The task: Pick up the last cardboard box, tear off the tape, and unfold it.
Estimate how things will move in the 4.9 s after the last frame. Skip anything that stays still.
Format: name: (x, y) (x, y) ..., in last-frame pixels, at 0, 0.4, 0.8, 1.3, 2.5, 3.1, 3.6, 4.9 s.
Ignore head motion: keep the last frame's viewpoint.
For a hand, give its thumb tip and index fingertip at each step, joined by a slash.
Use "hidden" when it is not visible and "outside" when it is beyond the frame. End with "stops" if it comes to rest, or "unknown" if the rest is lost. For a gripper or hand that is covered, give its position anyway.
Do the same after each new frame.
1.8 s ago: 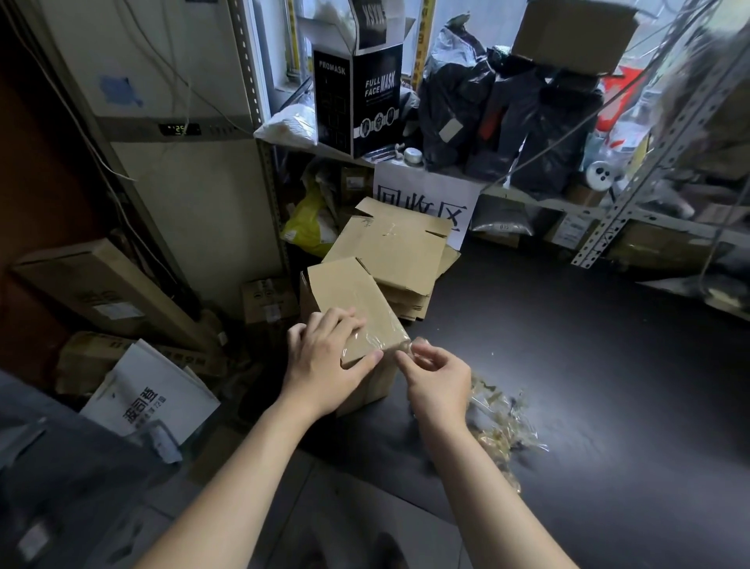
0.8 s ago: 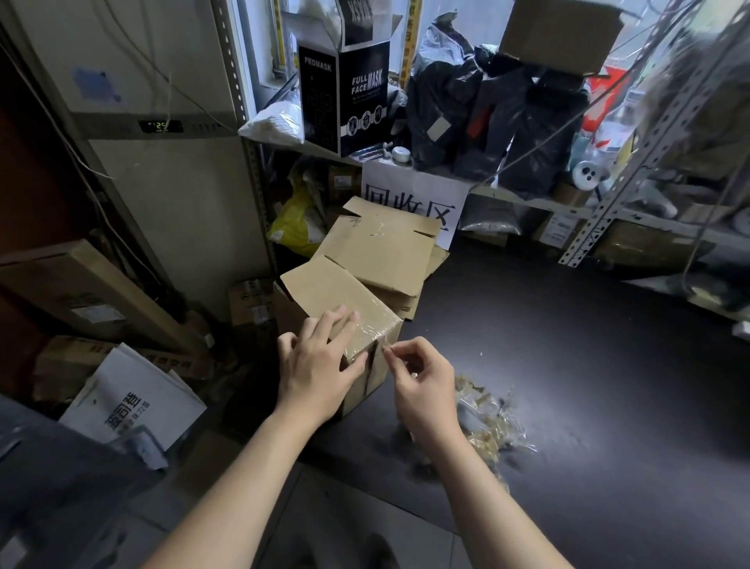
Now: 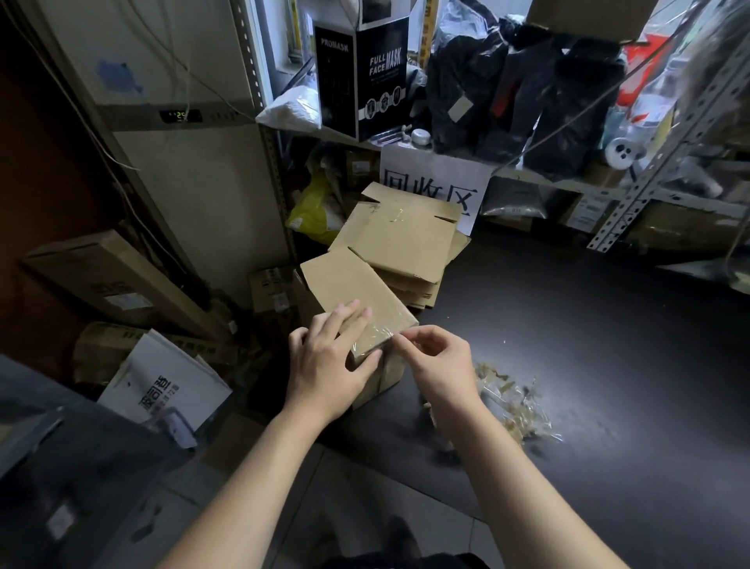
small brown cardboard box: (355, 323) (357, 322) (349, 323) (340, 319) (327, 346) (322, 319) (339, 317) (302, 335)
strip of clear packing tape: (390, 333) (389, 342) hidden hidden (381, 379) hidden hidden (358, 365)
left hand: (377, 349)/(368, 312) (366, 357)/(369, 314) (332, 352)/(348, 318) (355, 359)/(316, 303) (363, 399)/(360, 365) (346, 350)/(329, 324) (303, 337)/(298, 319) (328, 368)/(333, 320)
right hand: (394, 336)/(399, 340) (400, 335)/(403, 337) (378, 336)/(384, 313) (373, 332)/(371, 310) (379, 395)/(371, 368) (358, 356)/(377, 331) (342, 354)/(359, 323) (362, 366)/(357, 368)

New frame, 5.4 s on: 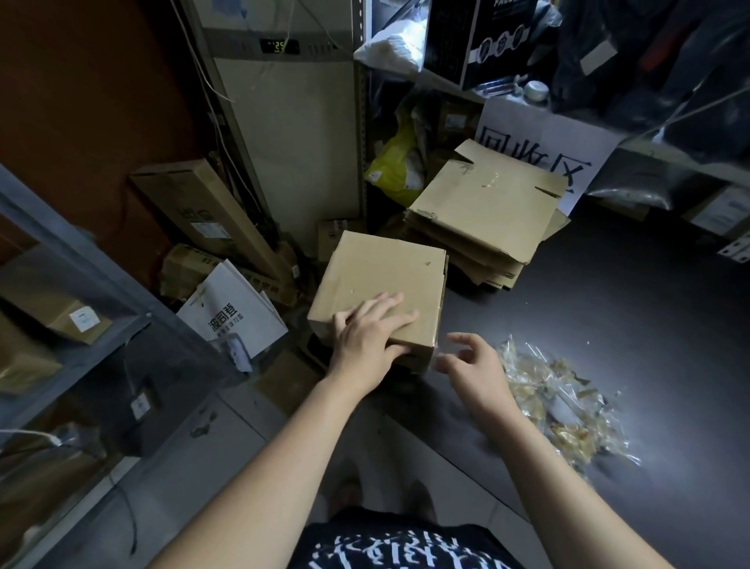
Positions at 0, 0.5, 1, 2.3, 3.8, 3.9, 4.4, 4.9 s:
small brown cardboard box: (380, 296) (380, 296) (389, 294) (377, 288) (386, 272) (389, 272) (400, 269) (410, 280)
strip of clear packing tape: (434, 335) (440, 335) (453, 326) (446, 321) (480, 288) (474, 290) (487, 282) (446, 296)
left hand: (405, 344)/(416, 307) (407, 345)/(416, 307) (418, 344)/(428, 306) (408, 333)/(416, 293) (394, 304)/(384, 272) (396, 305)/(386, 275) (410, 300)/(387, 277) (428, 305)/(397, 285)
right hand: (439, 355)/(442, 346) (445, 336)/(440, 345) (455, 327)/(460, 329) (448, 341)/(443, 321) (521, 289)/(513, 292) (513, 290)/(506, 294) (528, 298)/(530, 289) (453, 293)/(448, 287)

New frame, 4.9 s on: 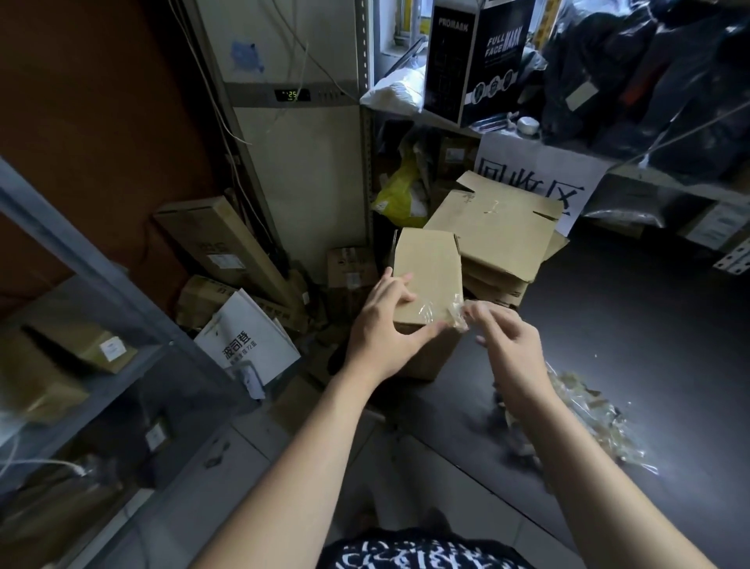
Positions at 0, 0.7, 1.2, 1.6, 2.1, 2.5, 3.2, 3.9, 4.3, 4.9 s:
small brown cardboard box: (425, 300) (426, 303) (426, 301) (429, 301) (439, 301) (438, 300) (442, 304) (428, 288) (433, 296) (448, 270)
strip of clear packing tape: (459, 313) (462, 318) (472, 307) (499, 291) (514, 307) (537, 381) hidden hidden hidden hidden
left hand: (443, 322)/(413, 305) (444, 323)/(412, 305) (442, 324)/(411, 304) (444, 325)/(415, 305) (450, 324)/(422, 302) (457, 321)/(424, 292) (461, 328)/(433, 287) (430, 299)/(409, 259) (389, 280)/(379, 284) (426, 290)/(410, 261)
right hand: (466, 310)/(461, 305) (459, 329)/(462, 318) (477, 309)/(474, 310) (514, 291)/(515, 293) (538, 322)/(543, 319) (535, 393)/(528, 383) (482, 339)/(488, 314) (453, 329)/(481, 296) (456, 317)/(479, 303) (447, 308)/(470, 265)

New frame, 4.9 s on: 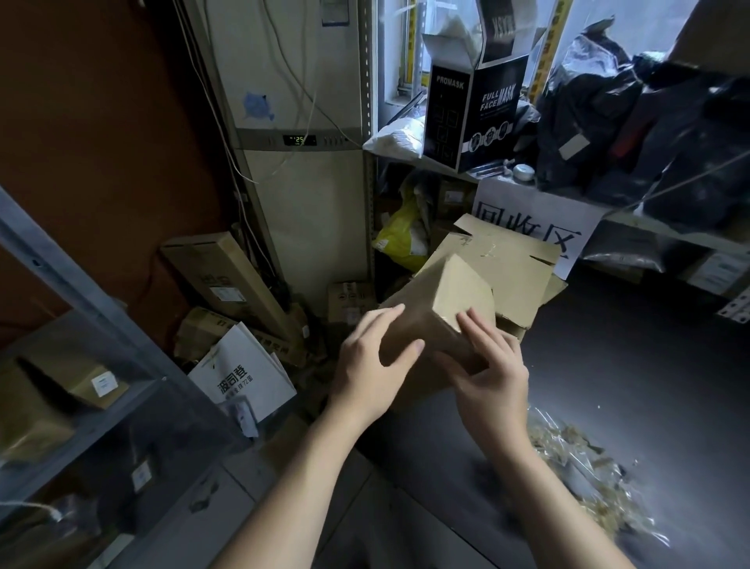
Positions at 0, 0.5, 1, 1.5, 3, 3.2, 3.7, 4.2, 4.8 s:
small brown cardboard box: (439, 319) (427, 335) (431, 336) (432, 336) (435, 335) (434, 332) (435, 336) (430, 334) (418, 335)
left hand: (417, 339)/(402, 309) (409, 365)/(407, 340) (405, 360)/(406, 349) (435, 362)/(434, 334) (432, 361)/(439, 337) (404, 358)/(426, 349) (400, 365)/(403, 355) (394, 354)/(400, 354) (391, 359)/(383, 350)
right hand: (439, 357)/(462, 314) (453, 369)/(460, 348) (471, 362)/(469, 350) (469, 358)/(468, 357) (472, 361)/(467, 360) (466, 371)/(478, 329) (426, 366)/(429, 344) (425, 361)/(426, 341) (398, 359)/(414, 337)

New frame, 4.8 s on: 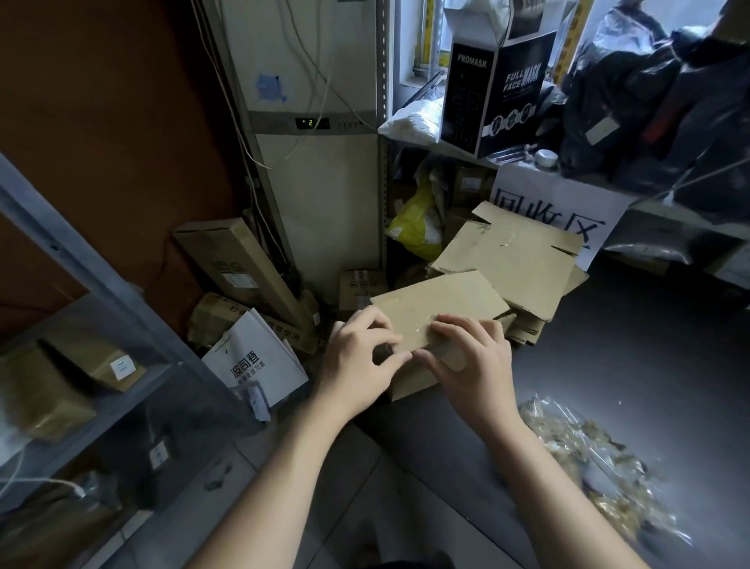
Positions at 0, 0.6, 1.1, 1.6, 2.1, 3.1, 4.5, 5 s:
small brown cardboard box: (438, 326) (435, 334) (435, 337) (368, 342) (405, 356) (407, 367) stops
strip of clear packing tape: hidden hidden hidden (423, 313) (478, 345) (476, 373) (486, 367) (488, 351)
left hand: (410, 351)/(402, 341) (389, 340)/(382, 348) (398, 356)/(396, 361) (410, 345)/(399, 287) (449, 357)/(459, 313) (447, 379)/(449, 335) stops
right hand: (417, 350)/(434, 328) (411, 354)/(427, 337) (420, 357)/(424, 337) (427, 327)/(429, 327) (481, 354)/(479, 357) (479, 392)/(480, 395) (492, 372)/(495, 377) (497, 350)/(499, 356)

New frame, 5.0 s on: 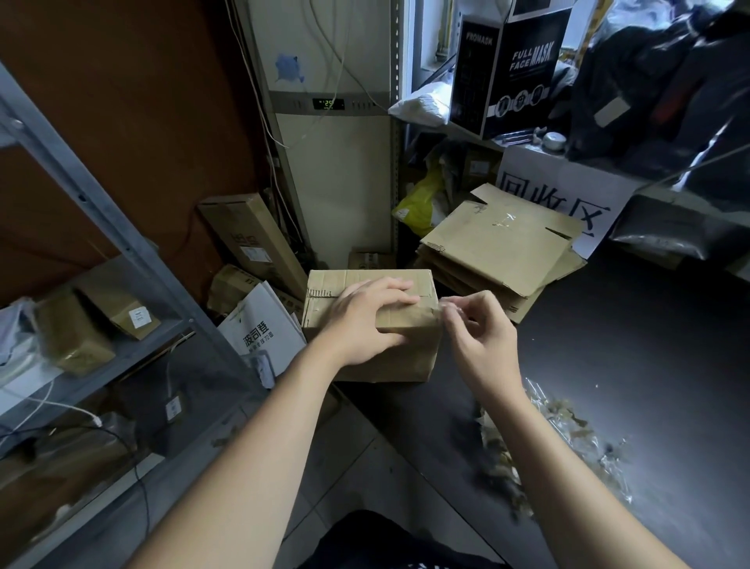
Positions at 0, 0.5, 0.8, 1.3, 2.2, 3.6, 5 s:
small brown cardboard box: (373, 323) (372, 323) (373, 322) (371, 321) (393, 292) (399, 296) (331, 308)
strip of clear packing tape: (442, 307) (434, 311) (434, 306) (452, 318) (417, 290) hidden hidden
left hand: (408, 337)/(418, 294) (411, 335)/(418, 291) (410, 334)/(417, 291) (403, 293)/(417, 284) (354, 280)/(359, 259) (374, 314)/(380, 308) (382, 313)/(370, 278)
right hand: (451, 307)/(451, 312) (448, 308)/(437, 312) (451, 302)/(447, 293) (435, 322)/(435, 333) (430, 289)/(425, 267) (409, 314)/(407, 317) (405, 317)/(401, 319)

